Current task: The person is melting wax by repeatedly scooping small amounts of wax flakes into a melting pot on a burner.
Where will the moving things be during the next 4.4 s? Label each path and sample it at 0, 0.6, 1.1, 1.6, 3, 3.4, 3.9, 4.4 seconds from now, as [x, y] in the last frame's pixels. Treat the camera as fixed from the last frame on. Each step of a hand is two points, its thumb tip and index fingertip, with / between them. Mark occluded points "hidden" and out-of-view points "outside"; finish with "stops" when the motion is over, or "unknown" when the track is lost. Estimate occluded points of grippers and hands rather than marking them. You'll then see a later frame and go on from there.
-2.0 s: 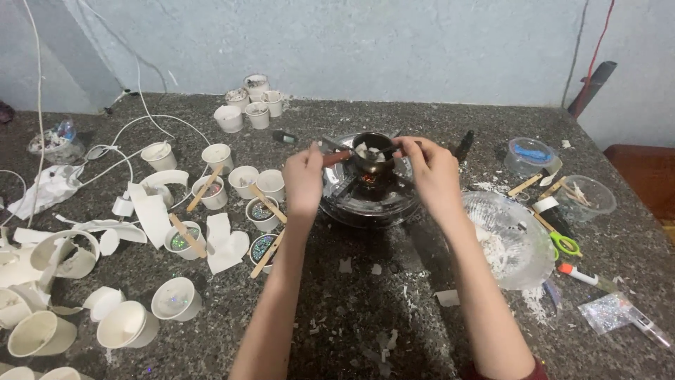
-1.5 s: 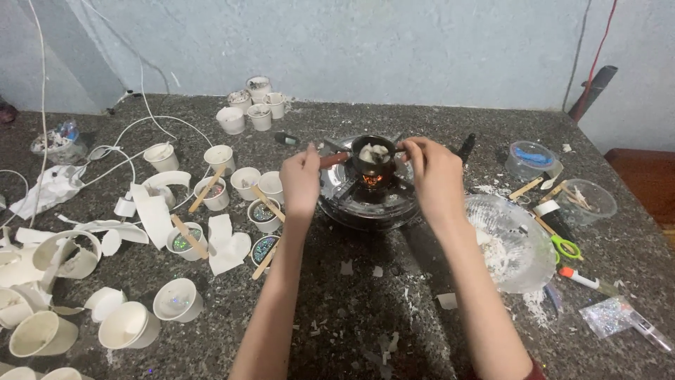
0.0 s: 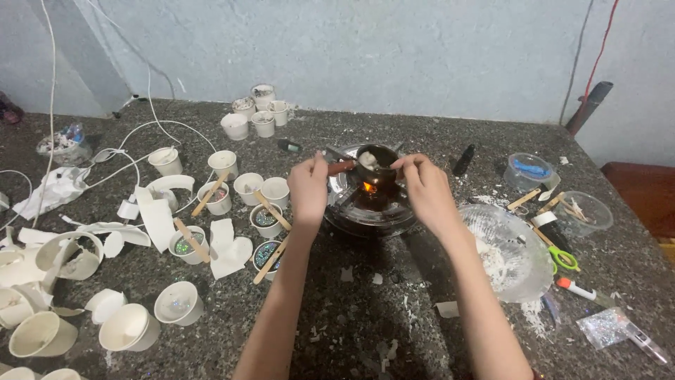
right hand: [407, 167]/[389, 173] [390, 165]/[380, 172] [402, 171]/[392, 170] [410, 156]/[403, 168] [406, 159]/[396, 164] [400, 162]/[392, 168] [399, 162]/[393, 170] [414, 155]/[400, 168]

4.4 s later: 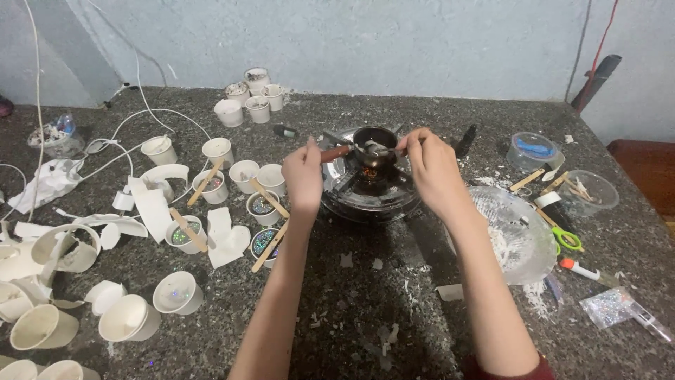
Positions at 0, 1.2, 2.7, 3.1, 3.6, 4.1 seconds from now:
right hand: [413, 136]/[399, 151] [421, 131]/[401, 142] [417, 132]/[403, 139] [419, 129]/[403, 142] [423, 127]/[409, 139] [408, 141]/[393, 146]

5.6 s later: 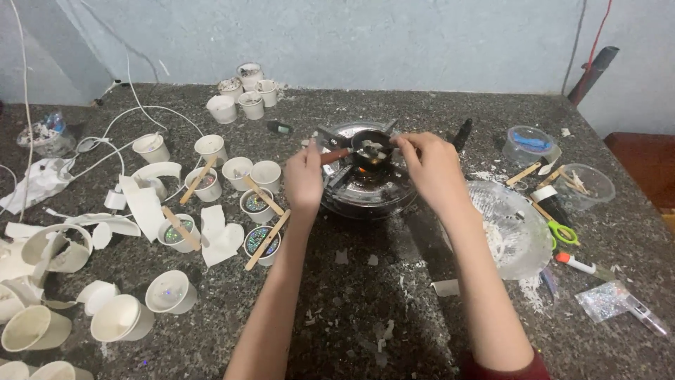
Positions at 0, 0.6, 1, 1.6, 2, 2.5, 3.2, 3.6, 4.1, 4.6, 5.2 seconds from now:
right hand: [401, 140]/[397, 142] [404, 136]/[392, 138] [404, 135]/[388, 145] [413, 132]/[399, 143] [398, 138]/[386, 145] [396, 138]/[385, 147] [391, 142]/[382, 149] [404, 135]/[392, 146] [412, 129]/[401, 140] [405, 133]/[395, 145] [411, 131]/[400, 143]

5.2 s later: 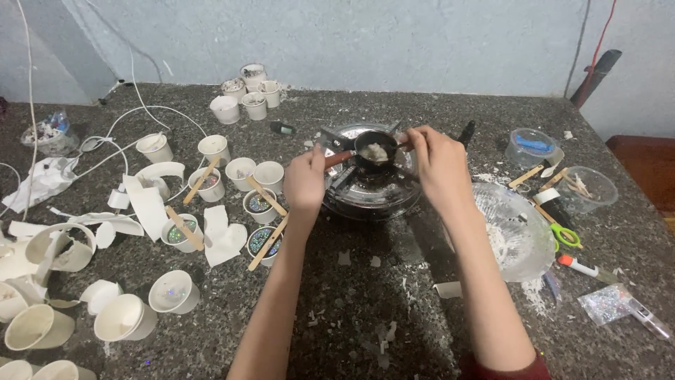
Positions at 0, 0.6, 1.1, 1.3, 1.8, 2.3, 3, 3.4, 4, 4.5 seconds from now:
right hand: [414, 132]/[402, 144] [404, 134]/[389, 146] [418, 128]/[406, 139] [407, 138]/[395, 150] [408, 138]/[394, 150] [416, 138]/[399, 148] [404, 141]/[393, 151] [418, 126]/[405, 136] [394, 148]/[387, 157] [399, 150]/[392, 161]

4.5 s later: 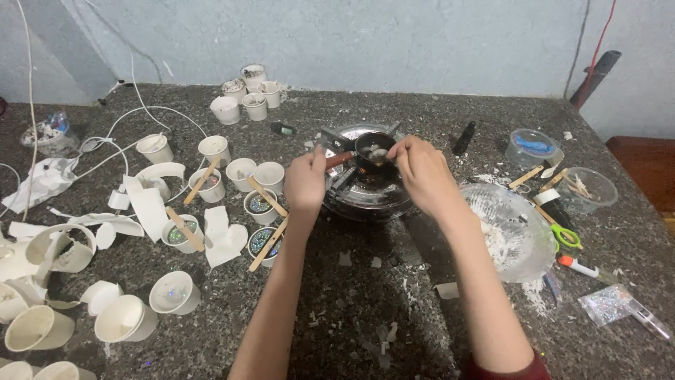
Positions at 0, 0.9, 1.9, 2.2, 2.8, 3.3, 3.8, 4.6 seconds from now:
thin metal stirring tool with black handle: [397, 152] [404, 148] [408, 145] [404, 148] [401, 144] [407, 138] [412, 138] [409, 145]
right hand: [400, 151]/[392, 161] [416, 137]/[399, 154] [421, 130]/[408, 149] [412, 136]/[405, 154] [404, 139]/[397, 143] [419, 128]/[406, 138] [425, 127]/[414, 139] [420, 135]/[410, 149]

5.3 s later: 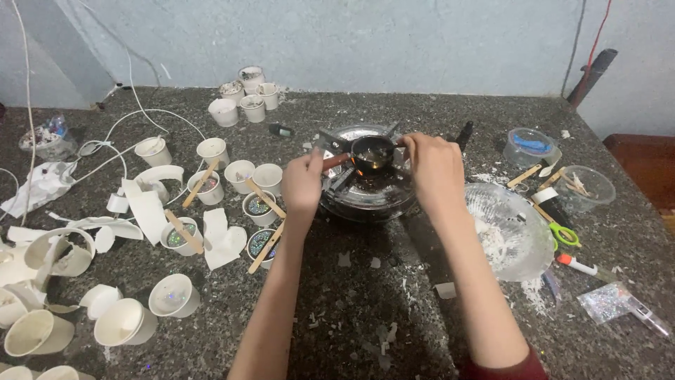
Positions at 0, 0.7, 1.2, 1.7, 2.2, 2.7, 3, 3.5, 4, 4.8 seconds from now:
right hand: [408, 138]/[401, 148] [412, 142]/[398, 148] [421, 135]/[406, 140] [417, 136]/[404, 146] [405, 141]/[394, 145] [412, 134]/[398, 143] [403, 138]/[386, 150] [410, 141]/[388, 149] [425, 125]/[402, 133] [407, 132]/[396, 144]

